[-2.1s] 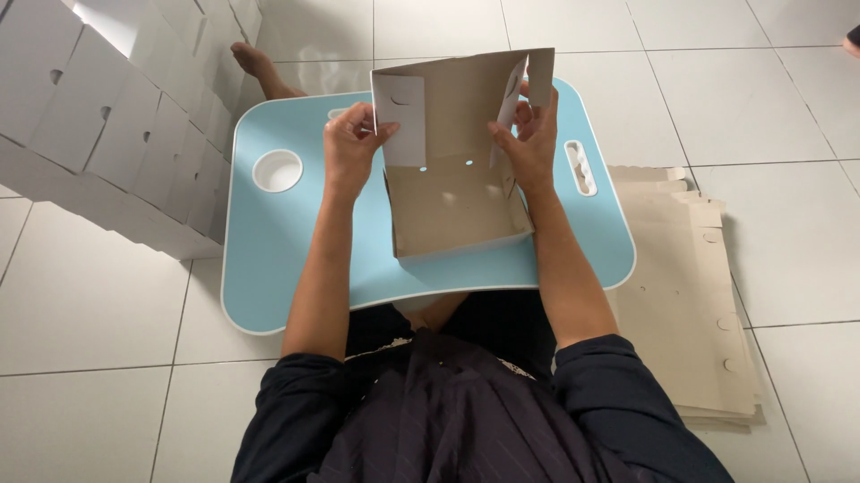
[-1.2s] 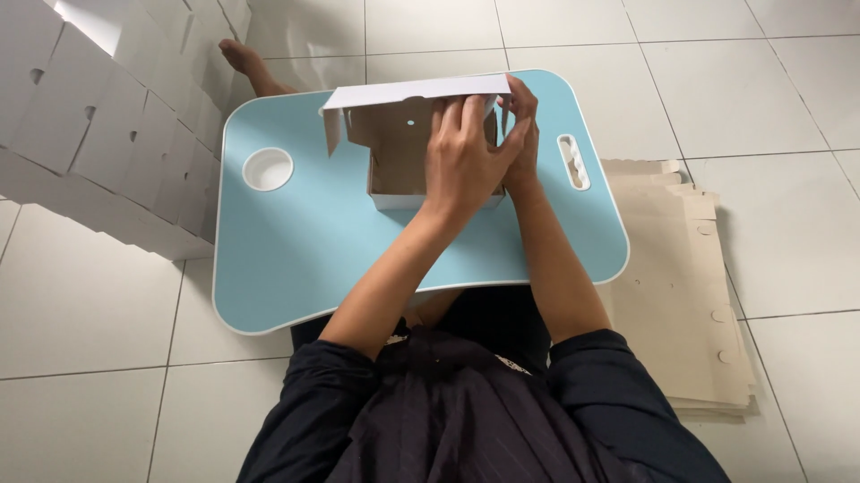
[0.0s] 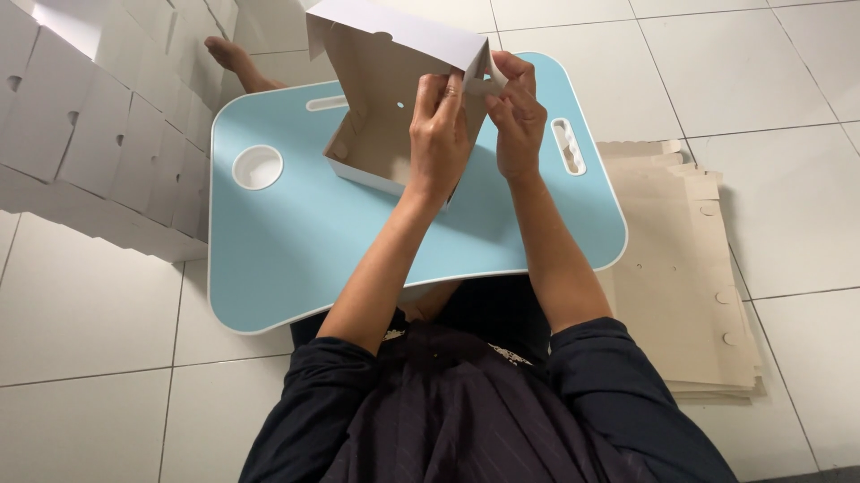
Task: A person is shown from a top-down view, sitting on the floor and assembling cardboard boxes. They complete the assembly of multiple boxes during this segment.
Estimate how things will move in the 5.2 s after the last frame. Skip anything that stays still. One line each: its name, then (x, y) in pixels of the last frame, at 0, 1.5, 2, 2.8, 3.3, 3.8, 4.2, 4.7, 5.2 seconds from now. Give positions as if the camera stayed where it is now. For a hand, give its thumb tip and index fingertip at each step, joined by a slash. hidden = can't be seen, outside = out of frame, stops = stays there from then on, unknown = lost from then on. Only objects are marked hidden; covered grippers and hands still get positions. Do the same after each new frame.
white cardboard box with lid: (400, 102) (384, 115) (399, 124) (424, 124) (426, 123) (437, 119) stops
left hand: (451, 95)/(462, 72) (447, 103)/(452, 95) (452, 129)/(473, 93) (381, 117)/(332, 81) (399, 138)/(366, 98) (365, 128)/(363, 131) (363, 127)/(363, 132) (371, 116)/(366, 112) (376, 104)/(346, 72)
right hand: (488, 95)/(477, 78) (480, 98)/(474, 103) (462, 110)/(484, 101) (470, 102)/(485, 119) (390, 104)/(418, 122) (395, 113)/(396, 118) (384, 131)/(379, 134) (390, 112)/(388, 113) (387, 125)/(380, 116)

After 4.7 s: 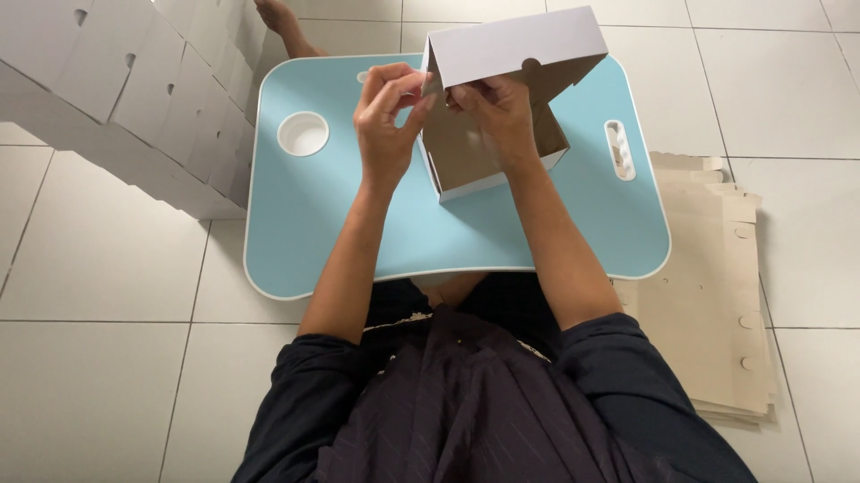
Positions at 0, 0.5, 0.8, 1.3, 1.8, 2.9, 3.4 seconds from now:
white cardboard box with lid: (508, 102) (500, 105) (489, 98) (469, 105) (466, 100) (457, 123) (457, 118)
left hand: (433, 93)/(428, 88) (435, 82)/(411, 44) (394, 66)/(394, 12) (397, 107)/(382, 43) (377, 92)/(384, 99) (340, 79)/(340, 23) (424, 129)/(413, 91)
right hand: (452, 91)/(449, 92) (446, 105)/(439, 94) (559, 105)/(559, 97) (529, 99)/(527, 98) (533, 87)/(522, 95) (547, 78)/(545, 39) (500, 134)/(500, 95)

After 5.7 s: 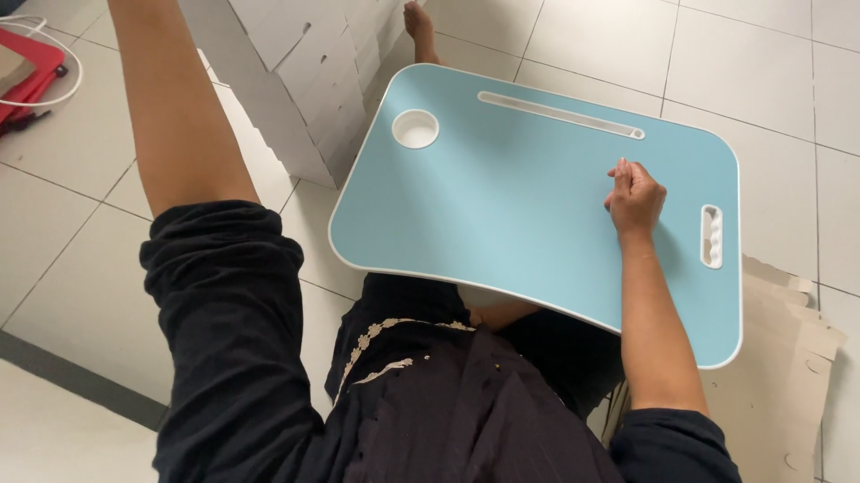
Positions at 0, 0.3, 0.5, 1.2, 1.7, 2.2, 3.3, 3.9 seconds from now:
flat cardboard box blank: (759, 382) (759, 382) (759, 382) (759, 382) (759, 382) (759, 382) (781, 420) (762, 353)
right hand: (624, 160)/(606, 178) (598, 188)/(596, 204) (580, 211)/(585, 205) (729, 330)/(746, 325) (640, 334)/(663, 315) (644, 336)/(666, 322) (683, 328)/(681, 333) (804, 350)/(792, 350)

